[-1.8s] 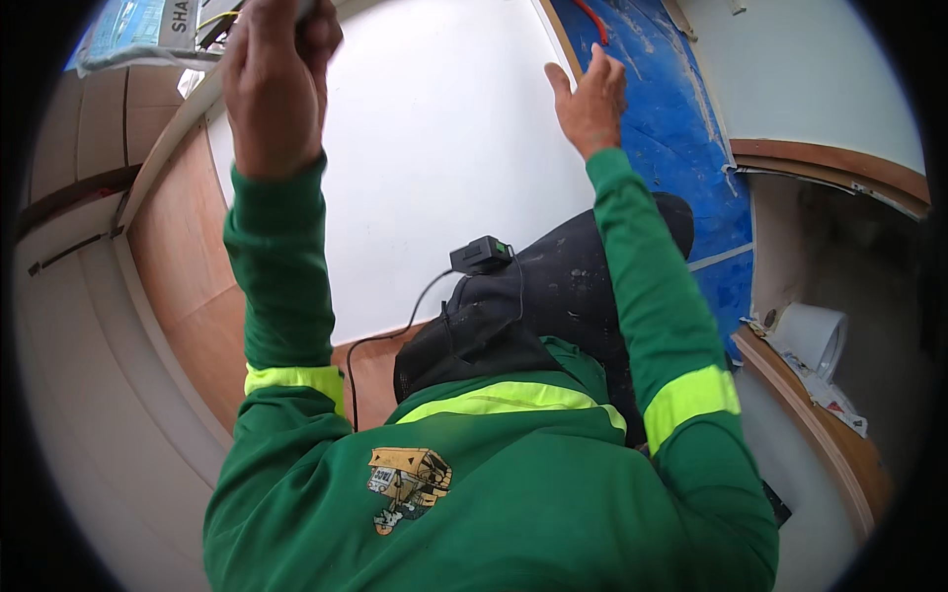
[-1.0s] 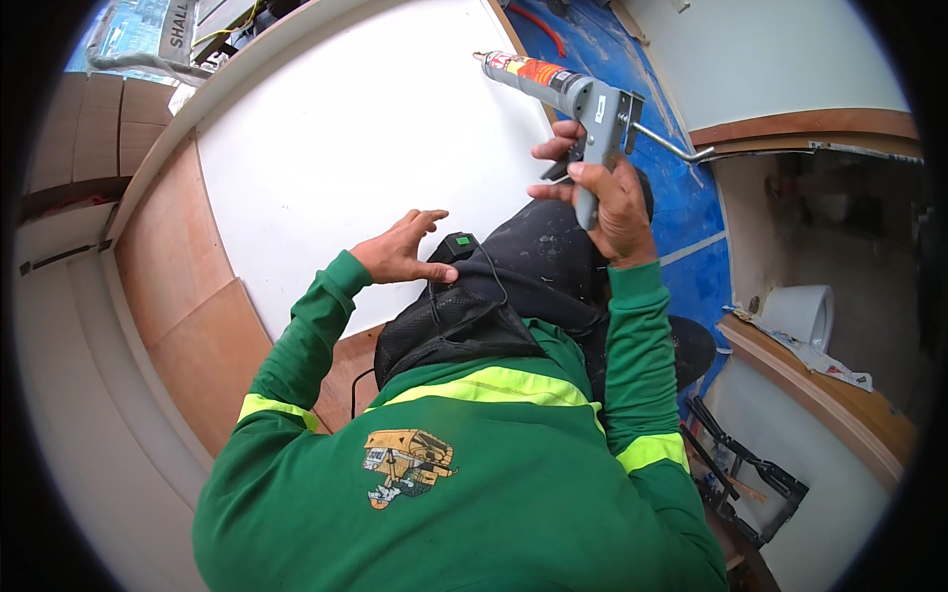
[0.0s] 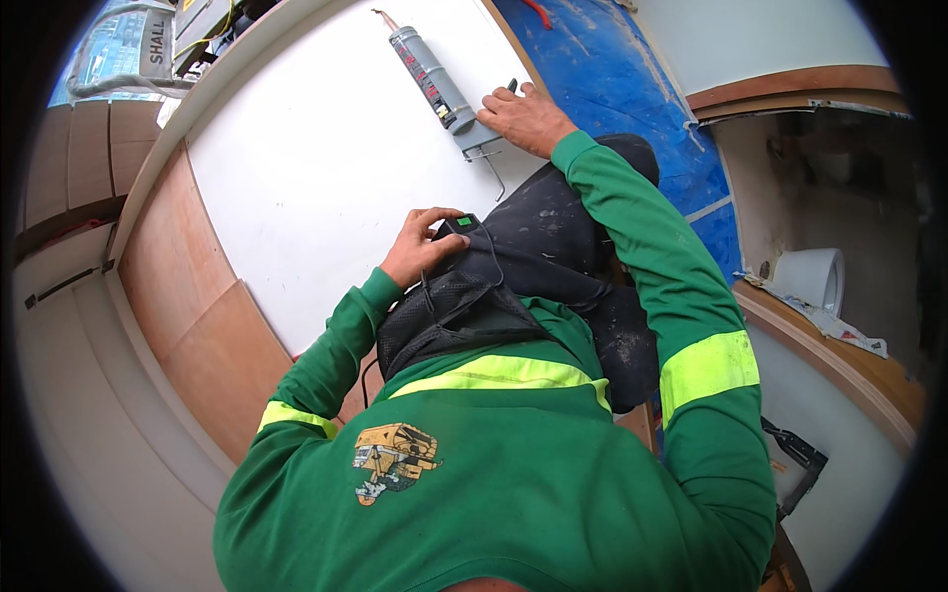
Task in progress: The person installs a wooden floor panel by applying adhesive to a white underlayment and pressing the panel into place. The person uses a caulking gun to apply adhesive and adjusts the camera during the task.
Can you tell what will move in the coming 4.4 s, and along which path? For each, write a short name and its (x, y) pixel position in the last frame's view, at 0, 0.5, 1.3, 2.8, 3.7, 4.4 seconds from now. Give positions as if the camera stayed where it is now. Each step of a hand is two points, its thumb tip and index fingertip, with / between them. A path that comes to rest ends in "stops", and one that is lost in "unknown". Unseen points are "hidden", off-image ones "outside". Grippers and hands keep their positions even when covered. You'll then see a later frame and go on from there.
small black device with green label and cable: (458, 229) (430, 227) (522, 327) (501, 371) (504, 379) (526, 363)
left hand: (463, 236)/(460, 218) (428, 214)/(408, 189) (566, 366)/(544, 238) (474, 321)/(467, 307) (470, 319)/(468, 290) (454, 333)/(473, 302)
right hand: (502, 121)/(489, 116) (494, 173)/(482, 113) (545, 357)/(550, 308) (525, 389)/(528, 347) (544, 374)/(532, 349) (555, 373)/(564, 335)

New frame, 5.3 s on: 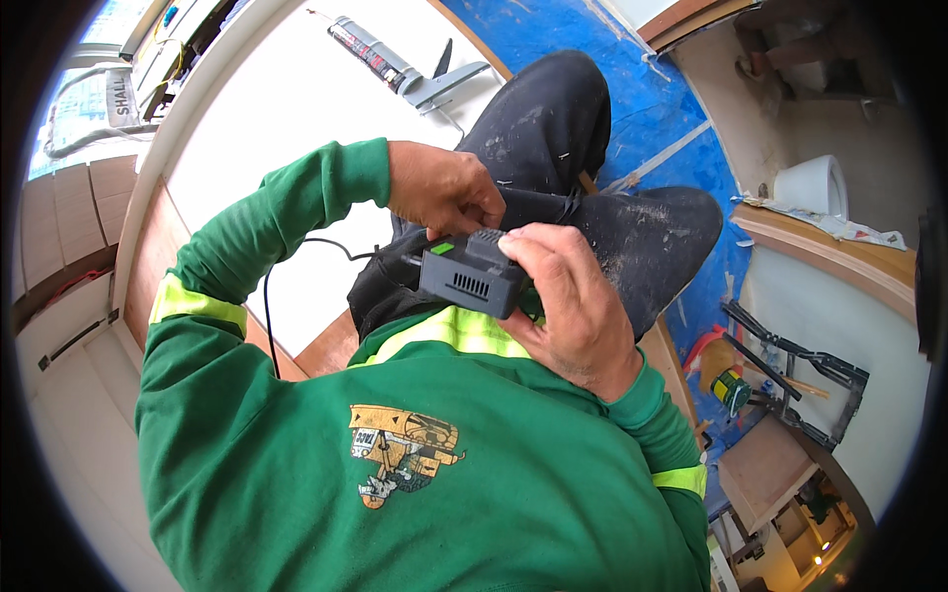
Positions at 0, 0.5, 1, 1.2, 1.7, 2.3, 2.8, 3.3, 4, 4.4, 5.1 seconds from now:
small black device with green label and cable: (471, 275) (439, 286) (447, 274) (443, 274) (458, 278) (463, 267) (457, 270) (424, 285) (418, 289) hidden hidden
left hand: (470, 238)/(475, 239) (471, 231)/(474, 222) (462, 234)/(465, 225) (467, 234)/(470, 226) (481, 235)/(484, 227) (486, 239)/(486, 230) (431, 236)/(442, 234) (414, 252)/(403, 252) (394, 277)/(406, 235) (421, 299)/(418, 260) (303, 161)/(277, 157)
right hand: (510, 304)/(508, 236) (484, 317)/(462, 267) (483, 289)/(490, 248) (480, 293)/(487, 278) (500, 288)/(500, 280) (504, 272)/(501, 272) (496, 263)/(490, 248) (466, 292)/(452, 276) (459, 302)/(448, 262) (494, 276)/(502, 268) (501, 235)/(511, 214)

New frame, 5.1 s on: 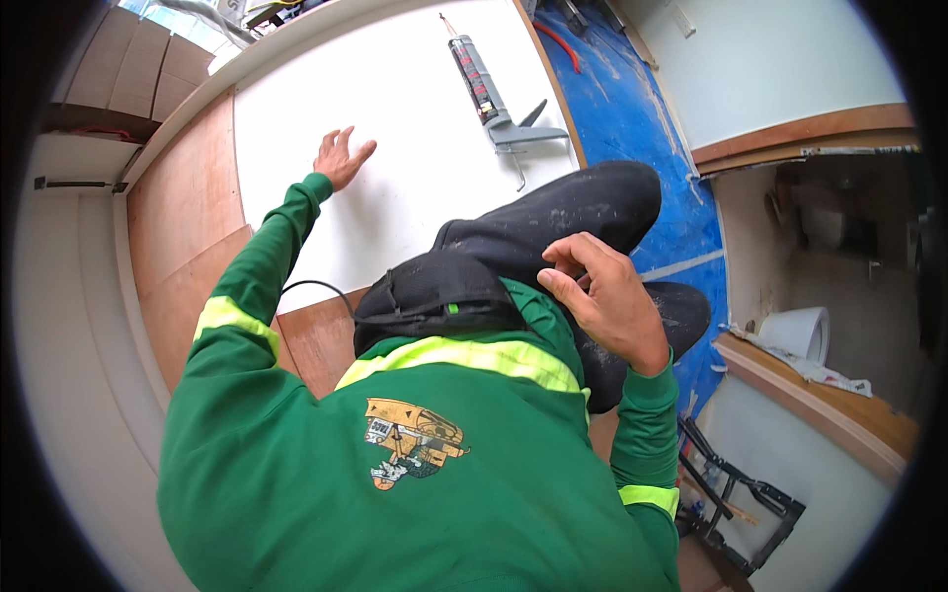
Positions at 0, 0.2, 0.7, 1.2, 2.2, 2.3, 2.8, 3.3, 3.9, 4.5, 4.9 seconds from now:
grey caulking gun with adhesive tube: (490, 110) (490, 110) (490, 110) (501, 113) (810, 404) (809, 410) (791, 401) (791, 405) (807, 397) (793, 412) (781, 374)
left hand: (373, 145)/(349, 129) (374, 162)/(342, 139) (364, 163)/(340, 143) (375, 157)/(354, 139) (869, 170)/(869, 170) (901, 242)/(900, 251) (893, 293)/(889, 315) (867, 252)/(854, 254) (863, 208)/(861, 223) (809, 212)/(801, 197) (807, 192)/(795, 190)
right hand: (543, 277)/(555, 264) (545, 240)/(552, 229) (644, 407)/(592, 391) (552, 159)/(537, 132) (755, 464)/(759, 447) (750, 468)/(756, 453) (736, 452)/(743, 439) (738, 467)/(742, 445) (752, 451)/(755, 434) (739, 472)/(741, 454) (740, 440)/(739, 420)

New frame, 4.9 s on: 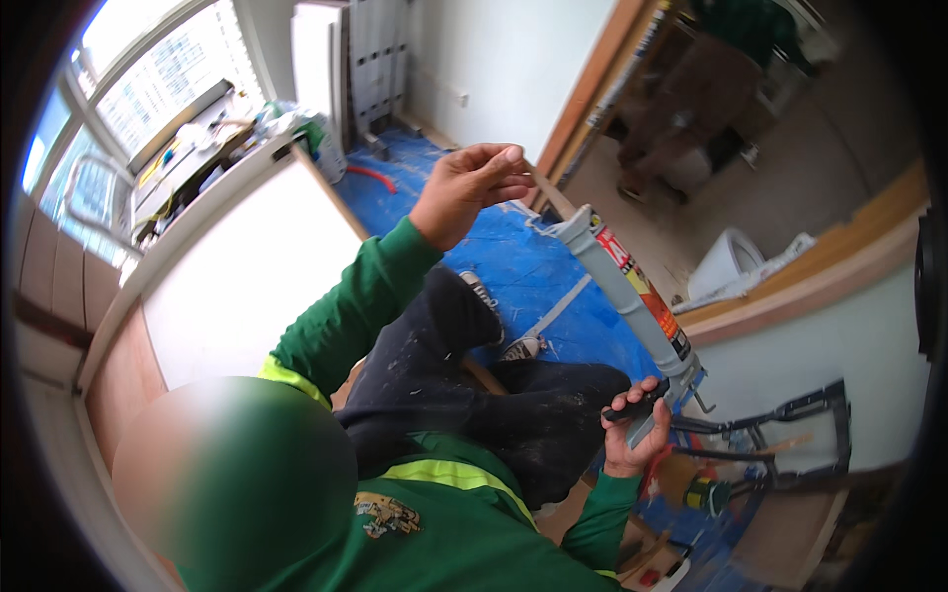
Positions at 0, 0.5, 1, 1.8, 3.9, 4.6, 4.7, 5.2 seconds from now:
grey caulking gun with adhesive tube: (643, 311) (435, 293) (378, 173) (334, 165) (586, 230) (369, 195) (335, 181) (303, 181)
left hand: (510, 147)/(520, 156) (231, 358)/(216, 357) (237, 438)/(218, 444) (238, 444)/(216, 451) (334, 200)/(334, 200) (223, 448)/(220, 458) (214, 473)/(209, 477) (242, 478)/(223, 484)
right hand: (665, 401)/(649, 384) (474, 350)/(468, 351) (414, 229)/(409, 232) (351, 195)/(355, 200) (600, 284)/(589, 289) (395, 233)/(393, 239) (354, 211)/(355, 221) (310, 195)/(324, 203)

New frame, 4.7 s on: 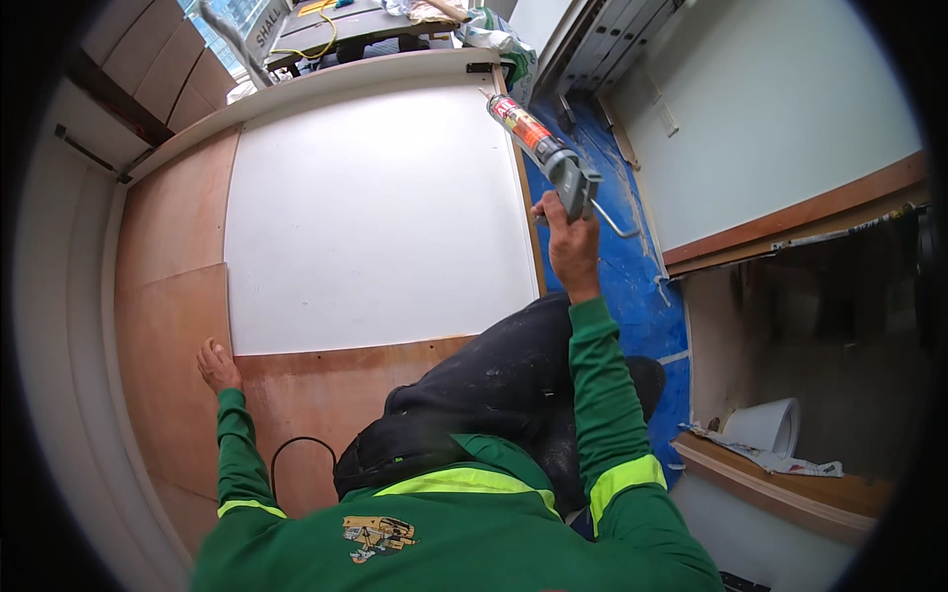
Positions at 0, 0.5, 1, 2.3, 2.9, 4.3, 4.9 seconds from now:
grey caulking gun with adhesive tube: (545, 148) (494, 114) (497, 100) (518, 128) (523, 191) (546, 357) (544, 341)
left hand: (224, 341)/(215, 341) (250, 360)/(227, 356) unknown
right hand: (550, 196)/(540, 204) (496, 135)/(503, 150) (500, 125)/(505, 138) (517, 171)/(519, 195) (524, 235)/(526, 248) (539, 412)/(544, 417) (536, 402)/(540, 410)

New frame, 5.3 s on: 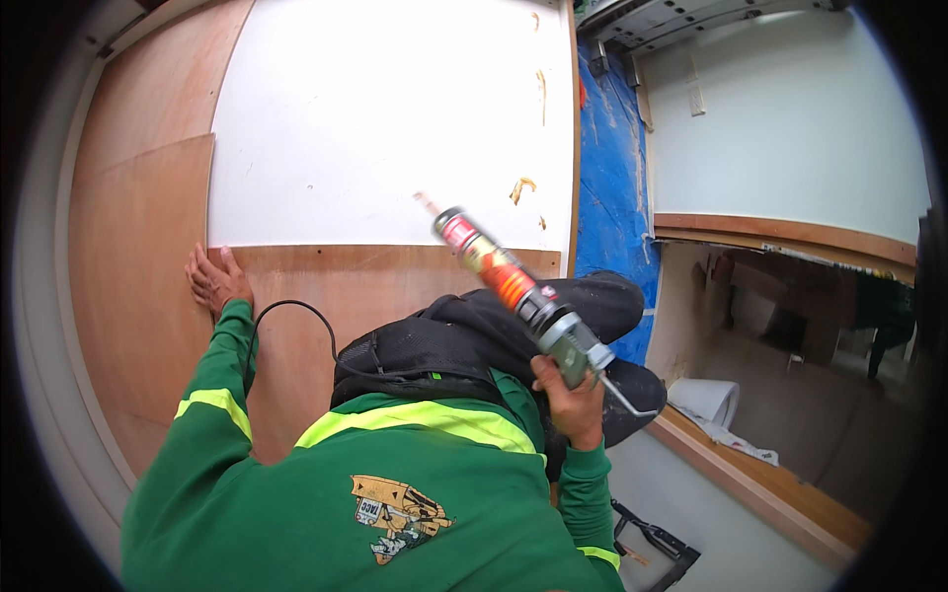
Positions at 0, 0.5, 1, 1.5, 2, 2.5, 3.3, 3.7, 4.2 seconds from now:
grey caulking gun with adhesive tube: (521, 293) (509, 312) (530, 312) (544, 282) (521, 233) (416, 243) (289, 248) (280, 250) (272, 242)
left hand: (225, 249)/(196, 245) (224, 247)/(195, 244) (224, 248)/(195, 244) (222, 250)/(193, 247) (223, 249)/(195, 245) (213, 245)/(191, 244) (217, 246)/(189, 244) (206, 248)/(179, 245) (208, 249)/(180, 258)
right hand: (538, 356)/(542, 355) (529, 365)/(537, 364) (553, 368)/(557, 365) (547, 358)/(551, 335) (532, 287)/(531, 291) (455, 298)/(459, 285) (337, 272)/(352, 272) (324, 278)/(335, 273) (313, 261)/(330, 259)

